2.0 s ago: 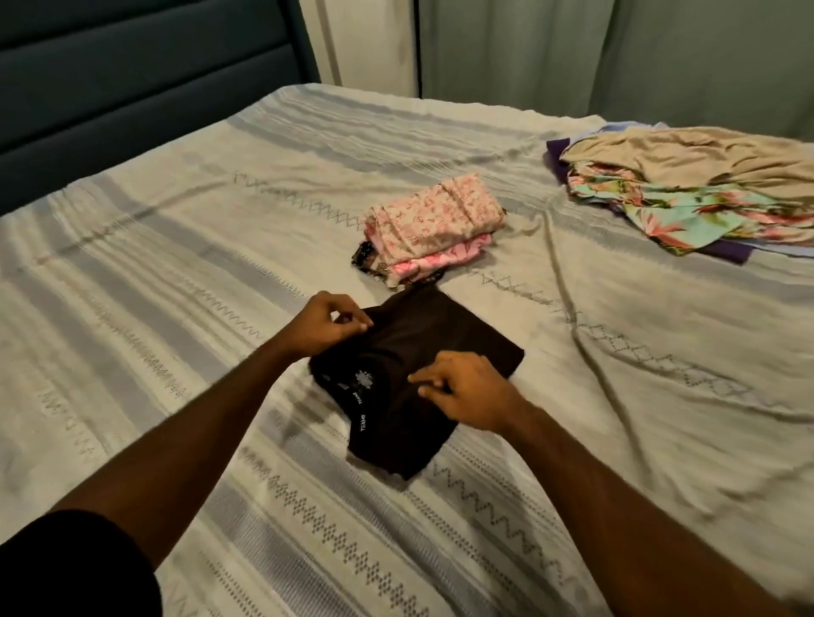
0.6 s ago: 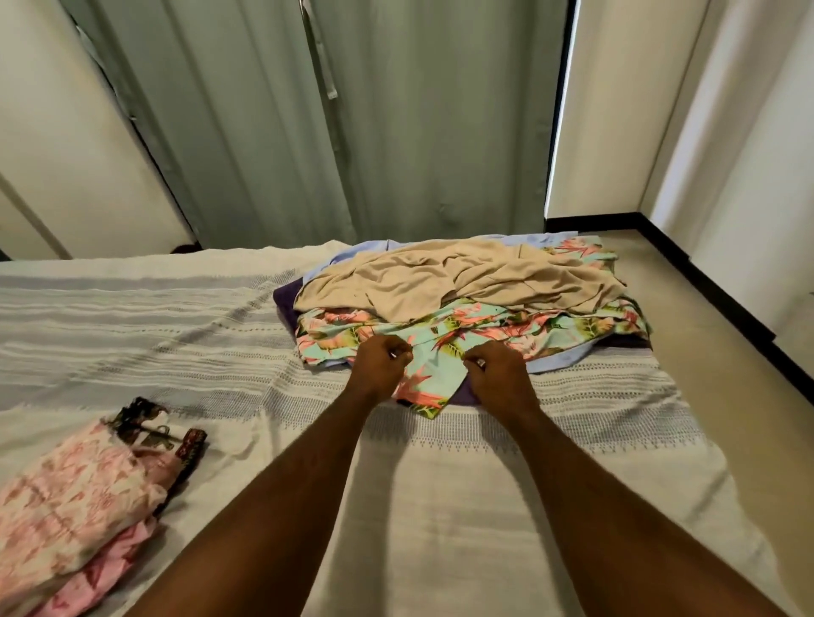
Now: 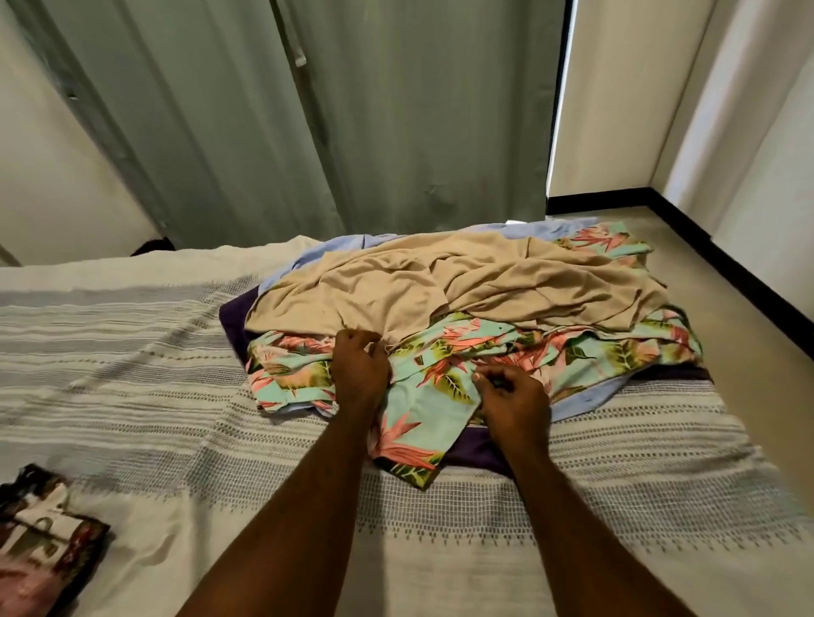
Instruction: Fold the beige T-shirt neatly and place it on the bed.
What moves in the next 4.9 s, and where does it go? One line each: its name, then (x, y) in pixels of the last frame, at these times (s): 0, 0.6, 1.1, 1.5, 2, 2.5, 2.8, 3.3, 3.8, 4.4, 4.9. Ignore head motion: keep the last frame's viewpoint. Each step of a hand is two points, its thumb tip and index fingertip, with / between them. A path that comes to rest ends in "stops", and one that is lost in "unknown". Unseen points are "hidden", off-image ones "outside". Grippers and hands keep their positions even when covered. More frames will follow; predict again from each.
beige T-shirt: (452, 280) (436, 308) (486, 475) (539, 600) outside hidden hidden hidden hidden hidden hidden
left hand: (378, 343)/(376, 340) (426, 459)/(430, 453) outside outside unknown
right hand: (475, 374)/(479, 372) (450, 532)/(505, 440) outside outside unknown

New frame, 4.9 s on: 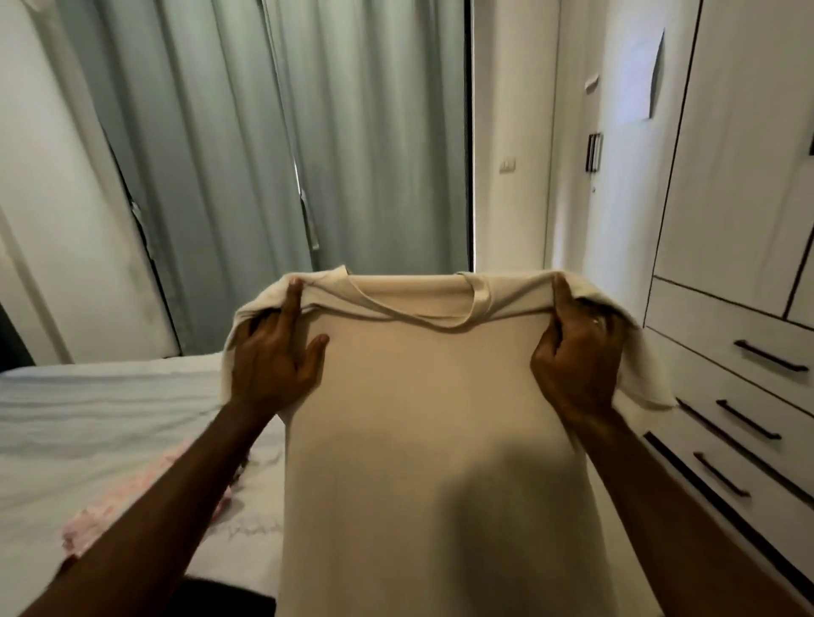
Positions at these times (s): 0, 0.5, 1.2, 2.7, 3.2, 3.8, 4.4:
beige T-shirt: (430, 458) (437, 518) (427, 499) (433, 519) (431, 529) (425, 549) (409, 522)
left hand: (320, 333)/(287, 278) (357, 447)/(335, 400) (374, 449)/(363, 435) (308, 592)/(280, 604) outside (307, 585)/(278, 580) (325, 459)/(304, 456)
right hand: (555, 322)/(566, 274) (527, 439)/(523, 401) (517, 429)/(539, 443) (507, 578)/(541, 582) (556, 608)/(549, 593) (536, 608)/(545, 556) (419, 481)/(423, 470)

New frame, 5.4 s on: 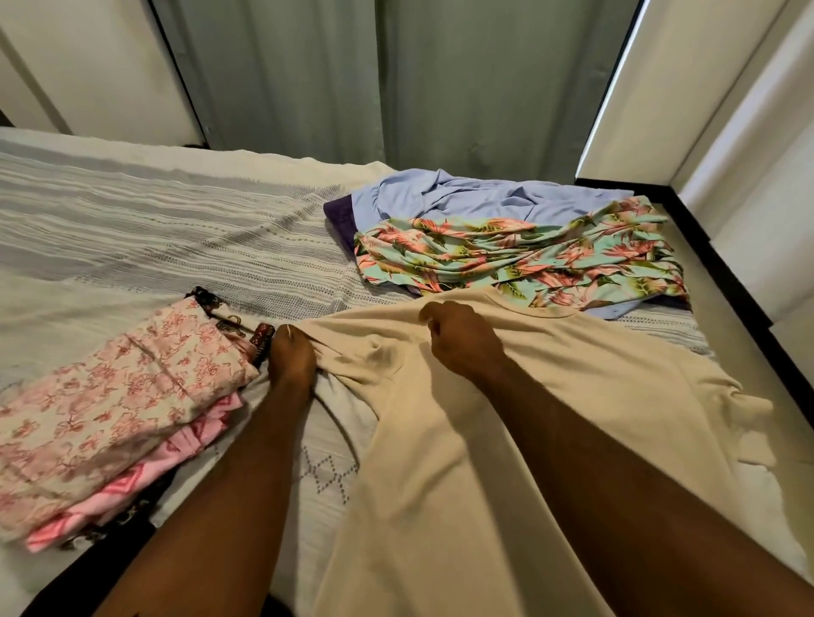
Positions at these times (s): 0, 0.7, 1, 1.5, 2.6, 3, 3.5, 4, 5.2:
beige T-shirt: (521, 464) (525, 455) (542, 465) (512, 456) (507, 428) (515, 431) (551, 433) (547, 431) (610, 520)
left hand: (293, 330)/(301, 334) (300, 335)/(312, 337) (340, 355)/(318, 336) (383, 300)/(362, 279) (441, 255)/(438, 254) (405, 326)/(400, 312) (364, 411)/(371, 430) (396, 435)/(383, 447) (450, 566)/(428, 563)
right hand: (432, 329)/(420, 314) (321, 372)/(337, 325) (336, 363)/(345, 330) (670, 335)/(663, 324) (633, 289)/(633, 291) (635, 298)/(642, 284) (442, 299)/(441, 300) (380, 333)/(390, 310) (475, 530)/(466, 499)

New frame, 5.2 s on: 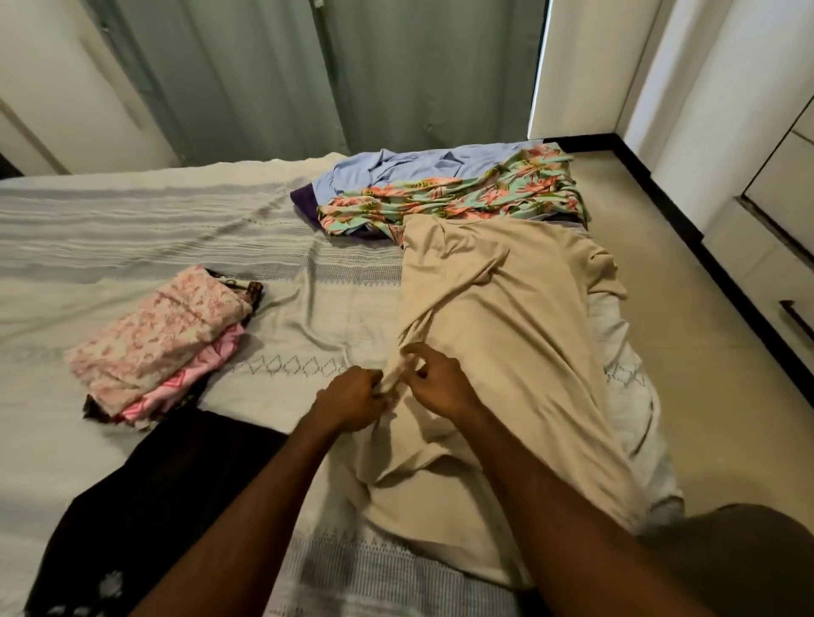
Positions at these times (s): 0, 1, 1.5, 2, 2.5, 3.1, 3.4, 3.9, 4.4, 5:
beige T-shirt: (496, 356) (501, 400) (500, 392) (504, 353) (496, 341) (470, 343) (472, 361) (472, 393) (465, 395) (466, 394)
left hand: (391, 397)/(375, 396) (434, 488)/(429, 474) (567, 410)/(547, 419) (621, 383)/(576, 401) (586, 397)/(574, 397) (502, 383)/(518, 376) (496, 382)/(510, 377) (530, 431)/(520, 433) (462, 417)/(513, 447) (365, 498)/(392, 466)
right hand: (403, 371)/(398, 357) (526, 522)/(516, 523) (606, 393)/(597, 380) (616, 288)/(615, 300) (596, 256)/(600, 260) (511, 292)/(510, 293) (528, 443)/(546, 437) (507, 440)/(521, 441) (492, 439)/(493, 432) (542, 510)/(517, 458)

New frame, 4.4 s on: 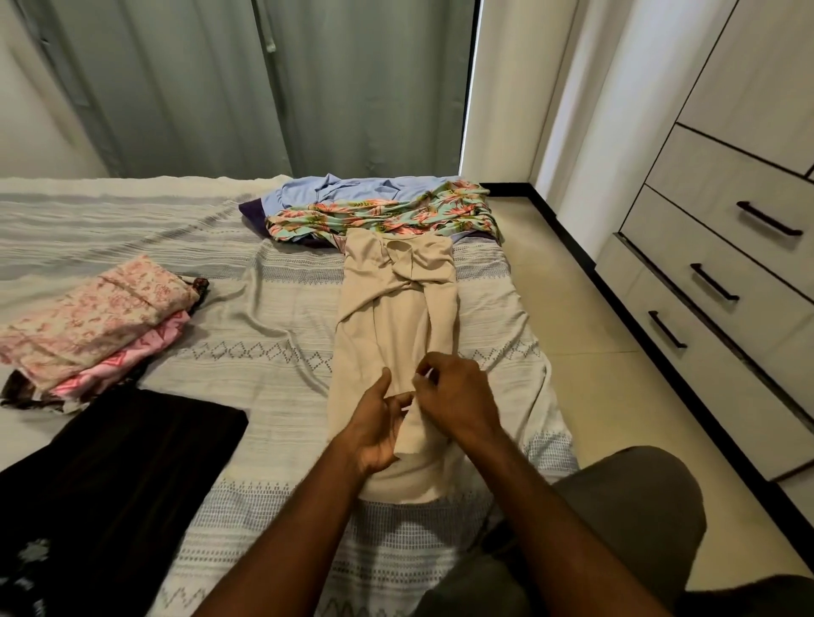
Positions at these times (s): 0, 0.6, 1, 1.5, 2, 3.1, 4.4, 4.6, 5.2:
beige T-shirt: (394, 350) (396, 357) (396, 352) (398, 339) (400, 337) (410, 340) (389, 267) (375, 348) (366, 376)
left hand: (392, 372)/(434, 396) (306, 451)/(332, 421) (326, 445)/(353, 438) (333, 360)/(333, 382) (353, 430)/(353, 392) (351, 308)/(353, 310) (318, 278)/(322, 264) (285, 363)/(297, 352) (296, 366)/(292, 377)
right hand: (414, 378)/(416, 375) (457, 445)/(439, 410) (448, 452)/(431, 432) (451, 384)/(459, 385) (444, 435)/(440, 378) (469, 309)/(461, 305) (423, 310)/(421, 292) (407, 403)/(390, 397) (399, 381)/(412, 404)

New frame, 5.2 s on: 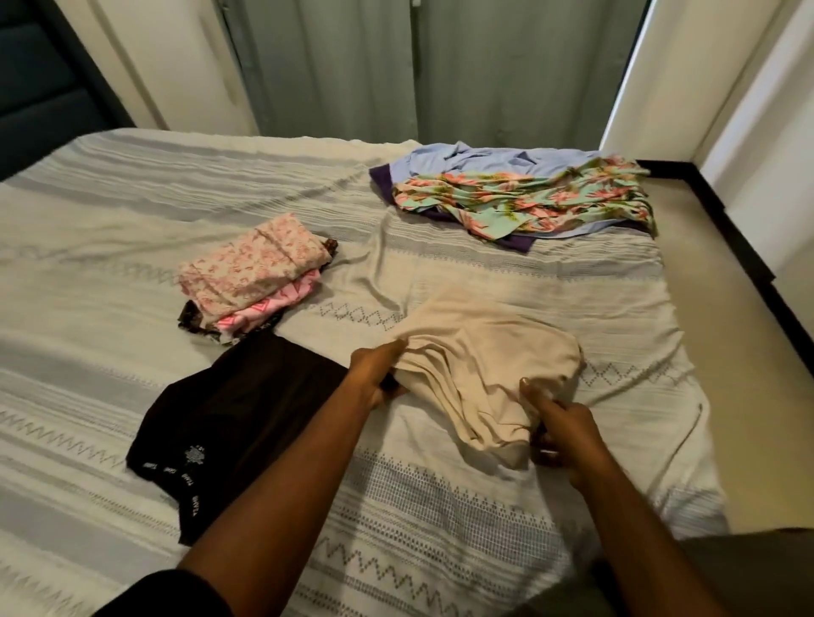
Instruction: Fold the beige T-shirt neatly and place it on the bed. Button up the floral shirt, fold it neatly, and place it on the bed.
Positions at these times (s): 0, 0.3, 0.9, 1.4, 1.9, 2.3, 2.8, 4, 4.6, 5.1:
beige T-shirt: (483, 369) (453, 351) (283, 410) (216, 420) stops
mint green floral shirt: (524, 204) (524, 204) (524, 204) (524, 204) (524, 204) (524, 204) (516, 198) (549, 327) (558, 338) (571, 337)
left hand: (414, 344)/(407, 353) (372, 323)/(371, 318) (129, 444)/(130, 443) (232, 353)/(213, 358) (458, 259)/(445, 267) (487, 237)/(487, 236) (479, 211)/(479, 211) (486, 410)/(475, 391) (463, 362)/(460, 351) (535, 406)/(533, 391)
right hand: (521, 384)/(529, 410) (461, 382)/(464, 361) (249, 477)/(270, 457) (331, 387)/(357, 384) (548, 293)/(558, 298) (550, 244)/(554, 250) (556, 246)/(561, 250) (526, 457)/(519, 434) (552, 423)/(557, 425) (548, 392)/(537, 394)

